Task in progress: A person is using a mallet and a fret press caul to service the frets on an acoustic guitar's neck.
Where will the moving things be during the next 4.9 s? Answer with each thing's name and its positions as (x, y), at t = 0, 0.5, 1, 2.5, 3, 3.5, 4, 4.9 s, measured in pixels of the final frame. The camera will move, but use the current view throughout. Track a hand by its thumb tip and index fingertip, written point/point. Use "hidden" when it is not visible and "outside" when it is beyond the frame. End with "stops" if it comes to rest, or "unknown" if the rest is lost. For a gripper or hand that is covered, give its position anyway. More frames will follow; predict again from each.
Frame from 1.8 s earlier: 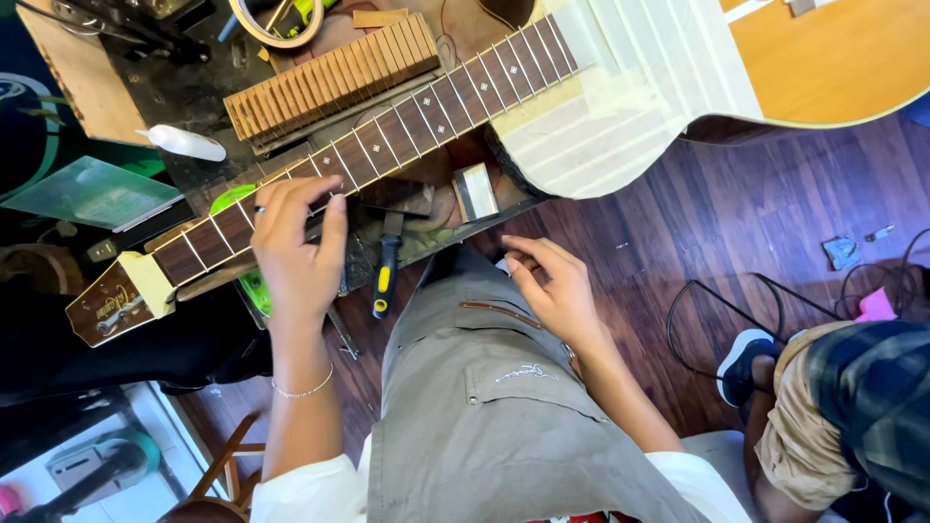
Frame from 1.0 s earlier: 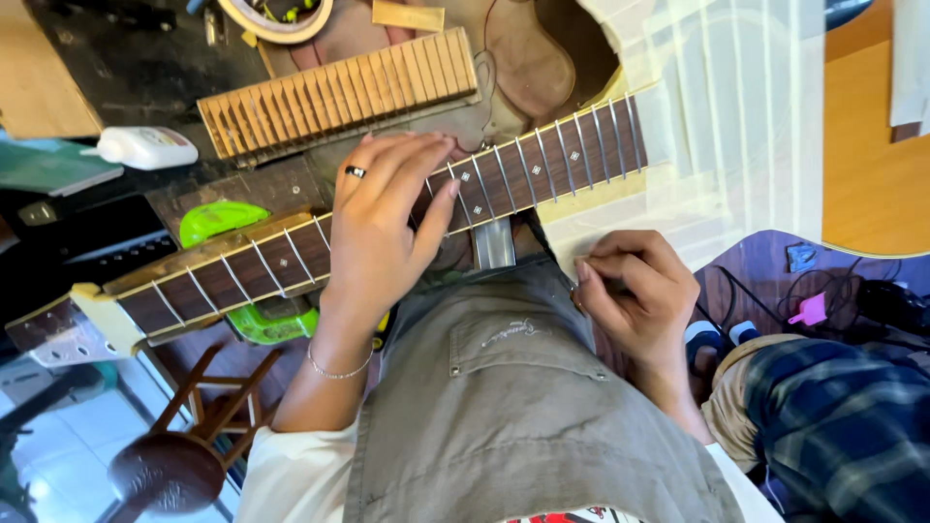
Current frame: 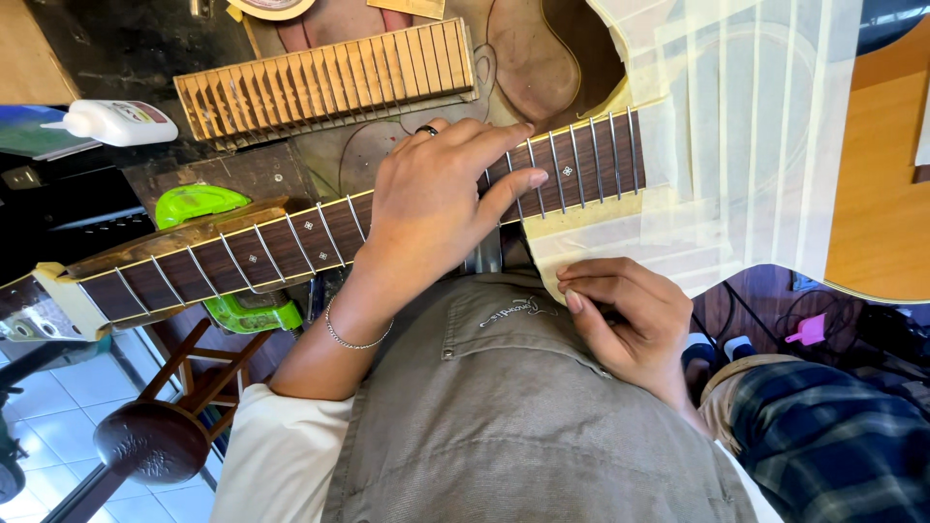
left hand: (544, 175)/(530, 131) (515, 148)/(493, 151) (507, 137)/(491, 146) (552, 157)/(541, 140) (556, 196)/(536, 145) (570, 215)/(546, 129) (591, 186)/(547, 131) (577, 161)/(548, 134)

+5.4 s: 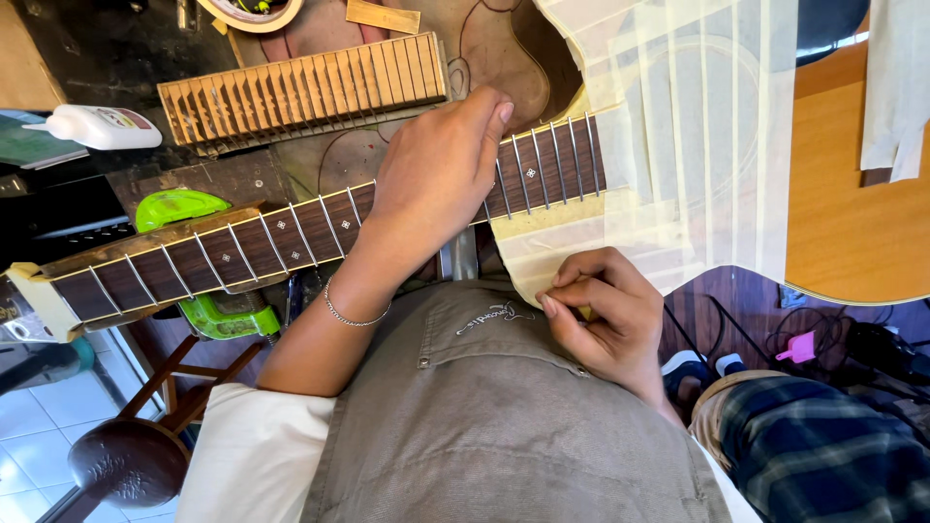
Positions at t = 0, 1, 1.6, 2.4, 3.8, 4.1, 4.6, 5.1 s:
silver metal fret press caul block: (458, 257) (458, 257) (458, 257) hidden hidden hidden (480, 266) (407, 340)
left hand: (502, 113)/(496, 124) (539, 145)/(540, 118) (555, 154)/(548, 92) (593, 183)/(589, 128) (504, 248)/(511, 224) (212, 291)/(172, 253) (139, 289)/(136, 264) (23, 313)/(45, 297)
right hand: (546, 297)/(548, 301) (547, 298)/(541, 300) (545, 295)/(541, 294) (547, 291)/(539, 294) (538, 312)/(536, 304) (460, 333)/(453, 254) (483, 300)/(493, 229) (393, 372)/(435, 294)

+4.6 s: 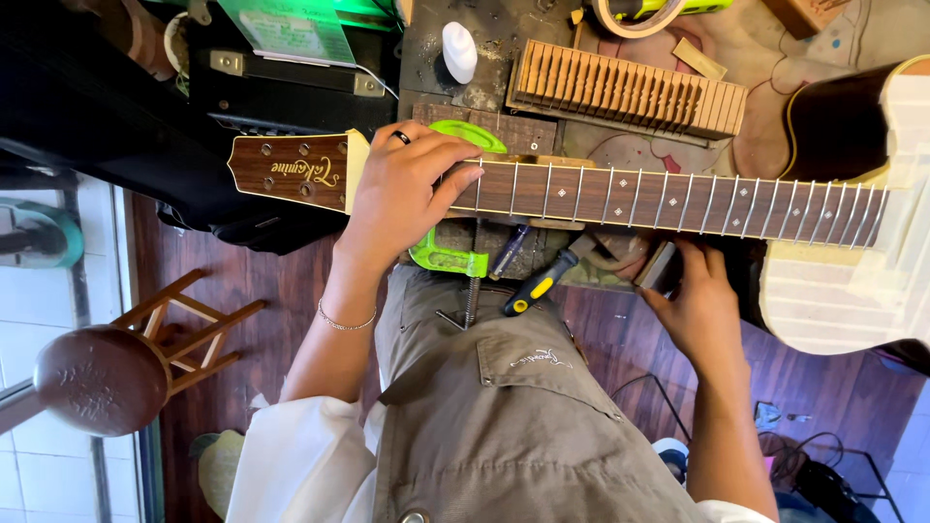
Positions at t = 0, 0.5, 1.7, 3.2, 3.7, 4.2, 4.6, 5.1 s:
silver metal fret press caul block: (657, 264) (616, 295) (512, 192) (528, 179) (518, 183) (520, 181) (523, 173) (526, 191)
mallet with black and yellow handle: (562, 264) (562, 264) (562, 264) (575, 285) (604, 332) (559, 292) (547, 291) (566, 228)
left hand: (479, 174)/(480, 155) (431, 154)/(457, 148) (524, 255)/(520, 119) (540, 230)/(538, 140) (535, 234)/(546, 142) (512, 243)/(529, 147) (508, 240)/(526, 149) (516, 242)/(526, 142)
right hand: (642, 293)/(677, 240) (584, 319)/(642, 268) (499, 222)/(538, 218) (550, 302)/(591, 274) (573, 352)/(639, 327) (533, 345)/(563, 286) (522, 347)/(550, 284) (536, 295)/(573, 206)

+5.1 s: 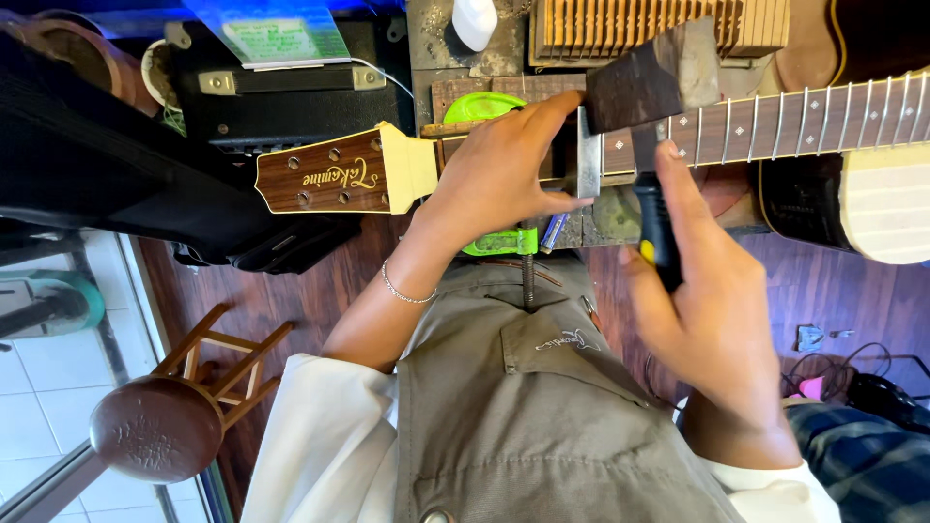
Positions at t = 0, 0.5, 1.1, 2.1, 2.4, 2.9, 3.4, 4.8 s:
silver metal fret press caul block: (587, 153) (637, 142) (636, 142) (611, 134) (614, 139) (632, 147) (631, 153) (627, 158)
mallet with black and yellow handle: (651, 182) (777, 210) (753, 214) (798, 58) (800, 62) (800, 65) stops
left hand: (583, 209)/(581, 98) (636, 203)/(647, 93) (625, 197)/(642, 91) (627, 186)/(617, 82) (633, 186)/(621, 84) (629, 201)/(642, 92) (623, 206)/(637, 102) (615, 213)/(626, 113)
right hand: (635, 259)/(665, 154) (724, 275)/(822, 178) (704, 274)/(790, 189) (735, 107)/(853, 39) (732, 109)/(851, 43) (732, 110)/(852, 44) (730, 105)/(848, 46) (727, 105)/(842, 52)

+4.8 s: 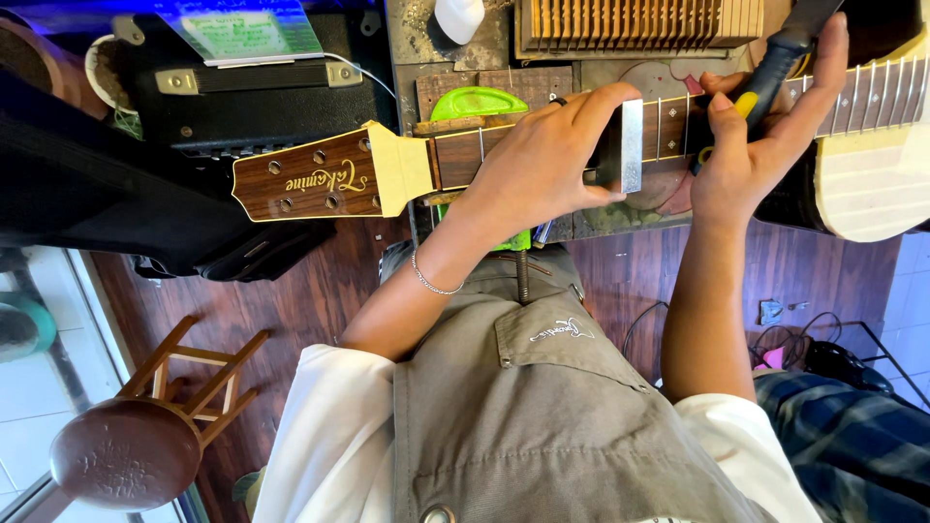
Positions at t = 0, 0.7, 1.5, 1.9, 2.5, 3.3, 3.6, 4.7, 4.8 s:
silver metal fret press caul block: (628, 145) (628, 131) (635, 119) (633, 137) (635, 144) (632, 135) (605, 84) (631, 259) (631, 259)
mallet with black and yellow handle: (788, 48) (665, 267) (683, 240) (711, 282) (699, 165) (767, 245) (688, 252) (713, 200) (713, 200)
left hand: (615, 201)/(627, 100) (610, 189)/(630, 94) (619, 194)/(635, 88) (618, 188)/(629, 91) (616, 192)/(622, 89) (620, 192)/(637, 94) (649, 146)/(612, 50) (655, 249)/(681, 174) (628, 141)/(625, 90)
right hand: (722, 90)/(837, 34) (640, 321)/(686, 259) (649, 302)/(711, 222) (666, 321)/(773, 286) (661, 240)/(720, 129) (696, 299)/(786, 222) (661, 293)/(701, 234) (610, 275)/(587, 261) (608, 276)/(595, 233)

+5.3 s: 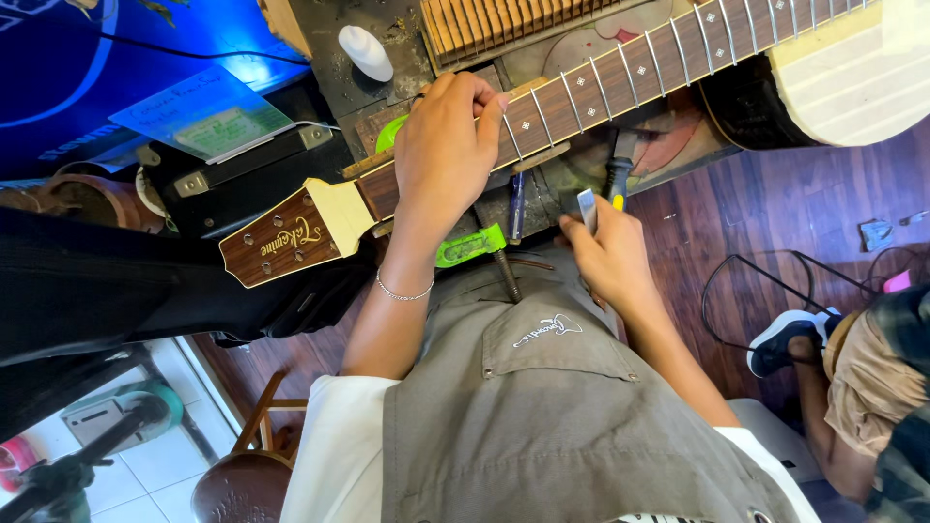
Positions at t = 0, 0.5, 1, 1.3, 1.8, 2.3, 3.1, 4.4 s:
silver metal fret press caul block: (587, 211) (563, 179) stops
left hand: (501, 100)/(491, 113) (506, 120)/(496, 113) (495, 102)/(491, 110) (523, 141)/(496, 110) (521, 129)/(497, 112) (490, 98)/(485, 118) (520, 167)/(493, 111) (449, 200)/(424, 107)
right hand: (566, 222)/(572, 234) (561, 168)/(579, 178) (570, 197)/(582, 162) (556, 216)/(553, 210) (572, 213)/(570, 198) (581, 191)/(595, 159) (582, 191)/(593, 161) (578, 183)/(588, 157)

